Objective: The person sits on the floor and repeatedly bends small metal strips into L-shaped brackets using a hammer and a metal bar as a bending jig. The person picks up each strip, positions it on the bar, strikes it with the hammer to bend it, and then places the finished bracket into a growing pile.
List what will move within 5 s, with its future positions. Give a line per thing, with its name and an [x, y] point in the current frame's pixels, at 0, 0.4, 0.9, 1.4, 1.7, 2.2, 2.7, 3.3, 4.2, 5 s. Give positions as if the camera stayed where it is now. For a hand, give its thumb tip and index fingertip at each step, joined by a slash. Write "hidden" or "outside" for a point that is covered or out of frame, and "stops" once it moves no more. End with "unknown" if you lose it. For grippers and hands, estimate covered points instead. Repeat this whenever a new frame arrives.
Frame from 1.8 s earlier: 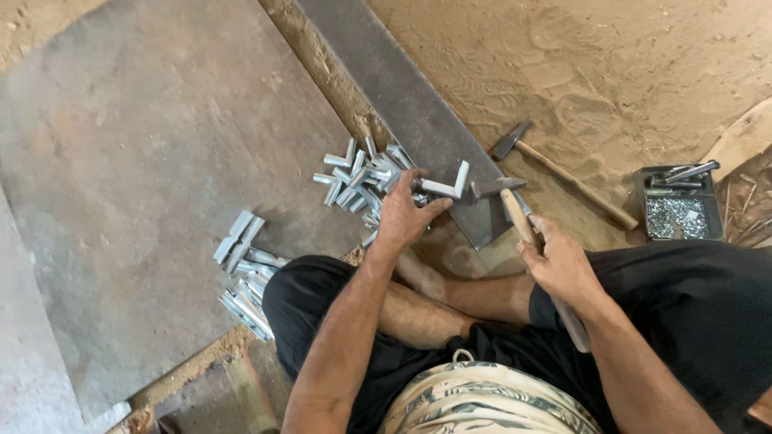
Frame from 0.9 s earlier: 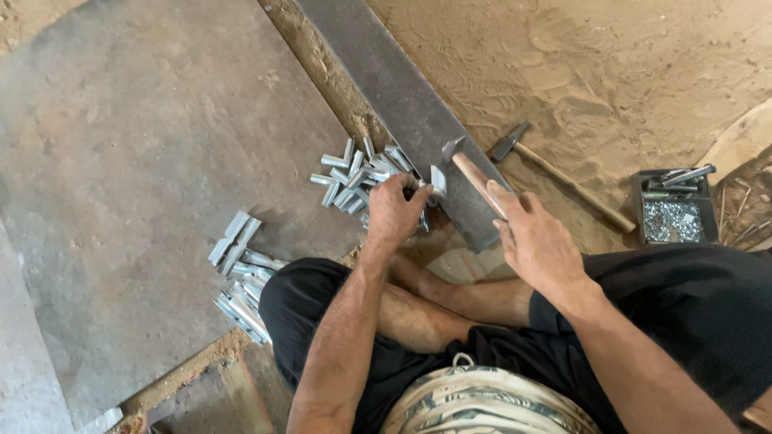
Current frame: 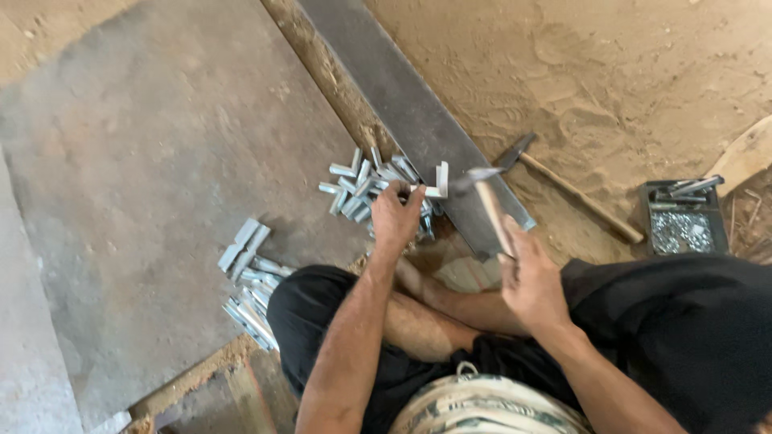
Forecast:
wooden-handled hammer: [501, 229] [515, 260] [515, 260] [515, 260] [510, 262] [509, 210] [520, 278] stops
small silver metal strip: [439, 188] [499, 235] [494, 235] [487, 226] [450, 206] [449, 203] [493, 252] [475, 264] hidden hidden
small silver metal strip: hidden hidden hidden hidden hidden hidden hidden hidden [242, 318] [208, 352]
left hand: [424, 186]/[413, 191] [470, 230]/[475, 210] [481, 242]/[482, 228] [477, 235]/[468, 226] [440, 208]/[436, 214] [437, 203]/[430, 211] [483, 248]/[492, 281] [463, 270]/[465, 255] [261, 315]/[248, 332] [240, 338]/[220, 365]
right hand: [505, 252]/[511, 212] [531, 222]/[504, 237] [494, 255]/[500, 251] [485, 240]/[491, 240] [487, 248]/[515, 227] [510, 236]/[513, 197] [499, 261]/[492, 241] [482, 277]/[475, 266] [502, 242]/[513, 220] [513, 267]/[531, 248]

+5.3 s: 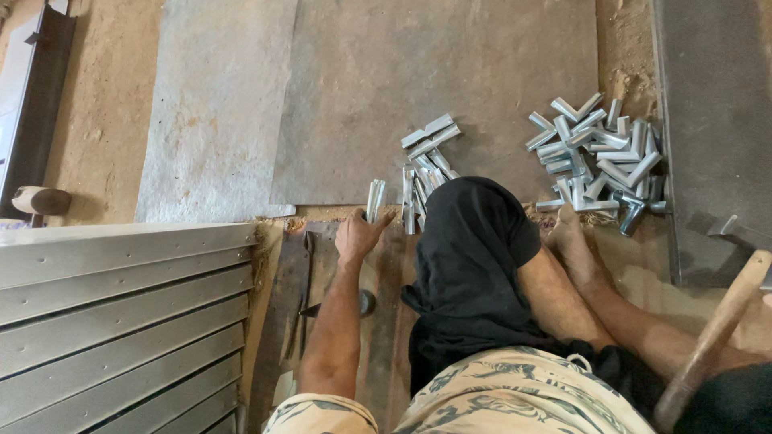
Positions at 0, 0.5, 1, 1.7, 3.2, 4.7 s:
wooden-handled hammer: [725, 319] [721, 321] [738, 316] outside outside [767, 327]
small silver metal strip: [374, 205] [388, 202] [411, 131] [689, 182] [668, 179] [700, 352]
left hand: [390, 214]/[366, 221] [390, 206]/[381, 203] [426, 147]/[416, 119] [676, 184]/[667, 172] [664, 181]/[654, 196] [689, 350]/[677, 336]
right hand: [693, 313]/[736, 313] [682, 307]/[728, 313] [702, 322]/[754, 332] outside [747, 283]/outside [726, 372]/[728, 344]

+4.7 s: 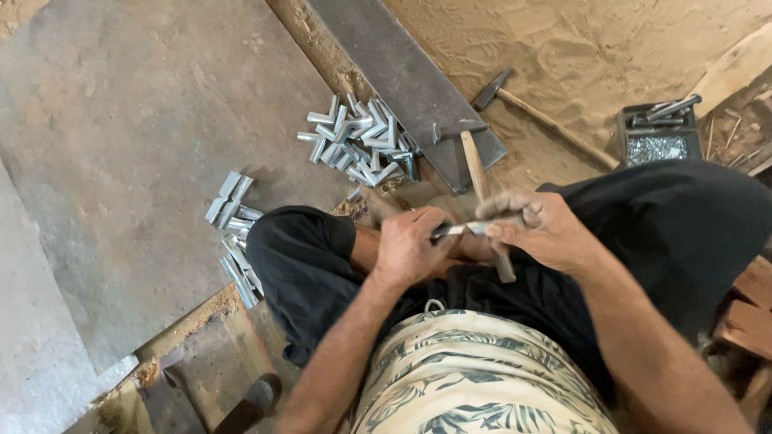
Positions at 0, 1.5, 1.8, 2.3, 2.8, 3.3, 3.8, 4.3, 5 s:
wooden-handled hammer: [479, 187] [479, 187] [473, 170] [462, 85] [449, 119] [457, 88] [483, 175] [480, 168] [488, 160]
small silver metal strip: [466, 229] [482, 191] [428, 106] [400, 91] [402, 89] [395, 97] hidden hidden hidden
small silver metal strip: [222, 197] [222, 197] [222, 197] [222, 197] [222, 197] [222, 197] [222, 197] [222, 186] [391, 114]
left hand: [462, 233]/[451, 229] [442, 198]/[480, 164] [427, 146]/[409, 97] [414, 124]/[371, 78] [415, 127]/[366, 68] [410, 133]/[363, 77] [282, 139]/[269, 123] [215, 199]/[203, 196] [372, 119]/[370, 114]
right hand: [481, 231]/[474, 212] [480, 200]/[493, 165] [456, 149]/[473, 110] [463, 110]/[461, 67] [444, 133]/[427, 99] [448, 104]/[447, 70] [478, 166]/[480, 158] [476, 163]/[479, 152] [483, 168]/[489, 139]

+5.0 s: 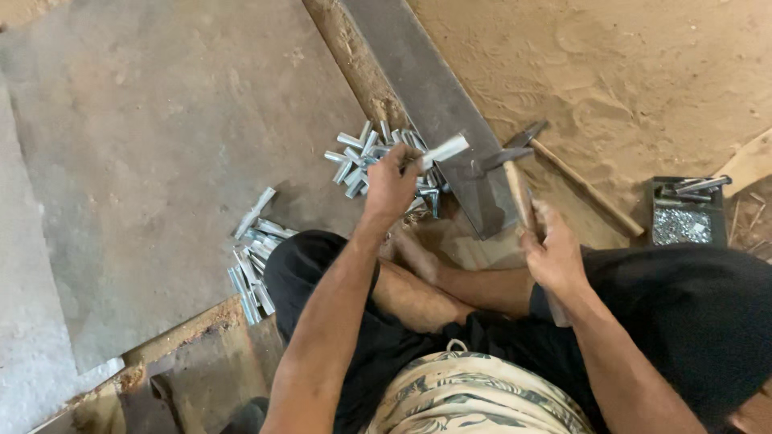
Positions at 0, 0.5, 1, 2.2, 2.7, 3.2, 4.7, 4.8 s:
wooden-handled hammer: [527, 219] [520, 201] [509, 208] [514, 198] [537, 256] [537, 256] [506, 149] [507, 141]
small silver metal strip: [432, 157] [450, 176] [442, 179] [442, 180] [493, 269] [508, 254] [456, 146] [457, 142]
left hand: [414, 161]/[413, 155] [435, 182]/[432, 175] [437, 184]/[434, 175] [439, 184]/[439, 196] [481, 275]/[495, 252] [483, 273]/[494, 224] [465, 173]/[419, 113] [467, 173]/[420, 113]
right hand: [523, 227]/[532, 199] [527, 229]/[525, 190] [520, 229]/[516, 194] [517, 221]/[523, 187] [506, 290]/[512, 272] [531, 281]/[540, 256] [502, 163]/[492, 122] [505, 162]/[492, 121]

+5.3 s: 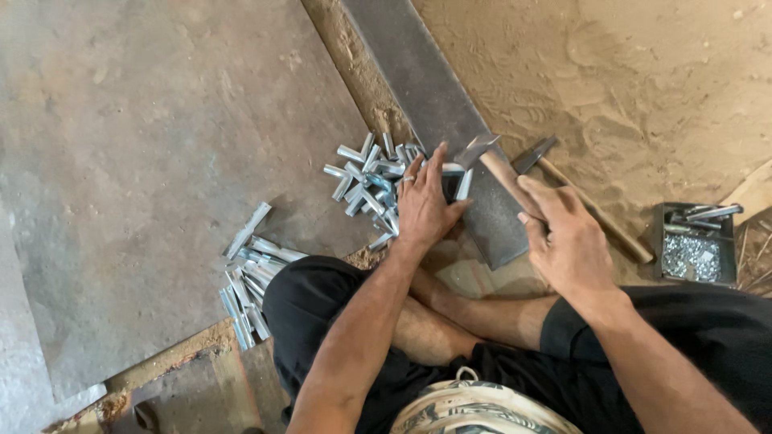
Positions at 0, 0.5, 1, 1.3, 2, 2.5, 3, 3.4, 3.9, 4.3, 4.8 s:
wooden-handled hammer: [525, 199] [527, 262] [520, 268] [520, 268] [514, 257] [568, 235] [525, 240] [534, 232] [509, 246] [546, 303] [546, 303]
small silver metal strip: [462, 175] [483, 221] [500, 265] [477, 255] hidden hidden hidden hidden hidden hidden hidden
small silver metal strip: [249, 229] [249, 229] [249, 229] [249, 229] [231, 212] [454, 195] [451, 198] [451, 196] [444, 201] [503, 260] [548, 312]
left hand: [469, 207]/[439, 144] [475, 242]/[461, 193] [494, 268]/[489, 258] [475, 256]/[469, 248] [225, 214]/[223, 212] [445, 200]/[435, 193] [446, 203]/[439, 190] [448, 203]/[446, 205] [438, 205]/[443, 218] [490, 264]/[486, 289] [531, 317]/[531, 343]
right hand: [525, 219]/[522, 180] [527, 245]/[537, 215] [497, 279]/[500, 279] [476, 268]/[475, 262] [509, 296]/[538, 285] [567, 275]/[585, 238] [545, 282]/[544, 243] [546, 275]/[552, 240] [518, 278]/[522, 244] [553, 302]/[553, 264] [563, 322]/[553, 299]

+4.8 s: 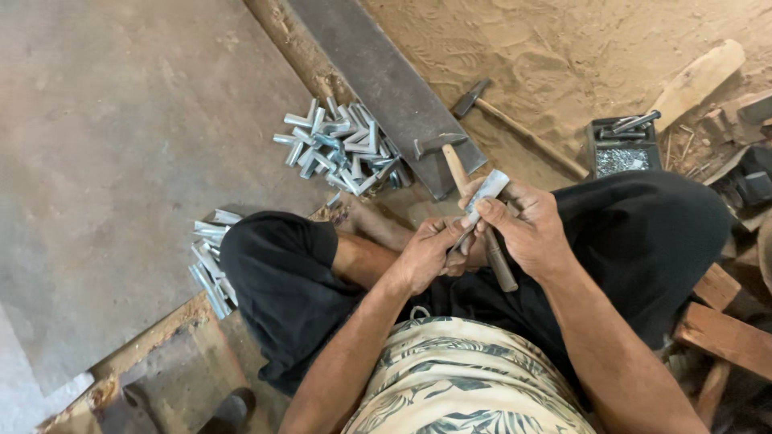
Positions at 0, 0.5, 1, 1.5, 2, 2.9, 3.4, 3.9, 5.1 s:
wooden-handled hammer: [473, 203] [473, 203] [473, 203] [473, 203] [473, 203] [447, 125] [454, 117] [464, 176] [472, 193]
small silver metal strip: [475, 211] [468, 223] [466, 266] [474, 225] [458, 185] [390, 104] [391, 108] [409, 128] hidden
left hand: [461, 218]/[466, 244] [459, 230]/[454, 236] [460, 278]/[462, 251] [438, 227]/[444, 198] [441, 203]/[449, 153] [405, 144]/[364, 76] [401, 148]/[368, 79] [393, 136]/[403, 120] [191, 269]/[184, 270]
right hand: [478, 206]/[470, 190] [479, 235]/[474, 208] [473, 282]/[462, 257] [492, 246]/[504, 216] [456, 201]/[477, 149] [445, 143]/[428, 107] [454, 136]/[449, 98] [452, 168]/[458, 140] [451, 184]/[468, 168]

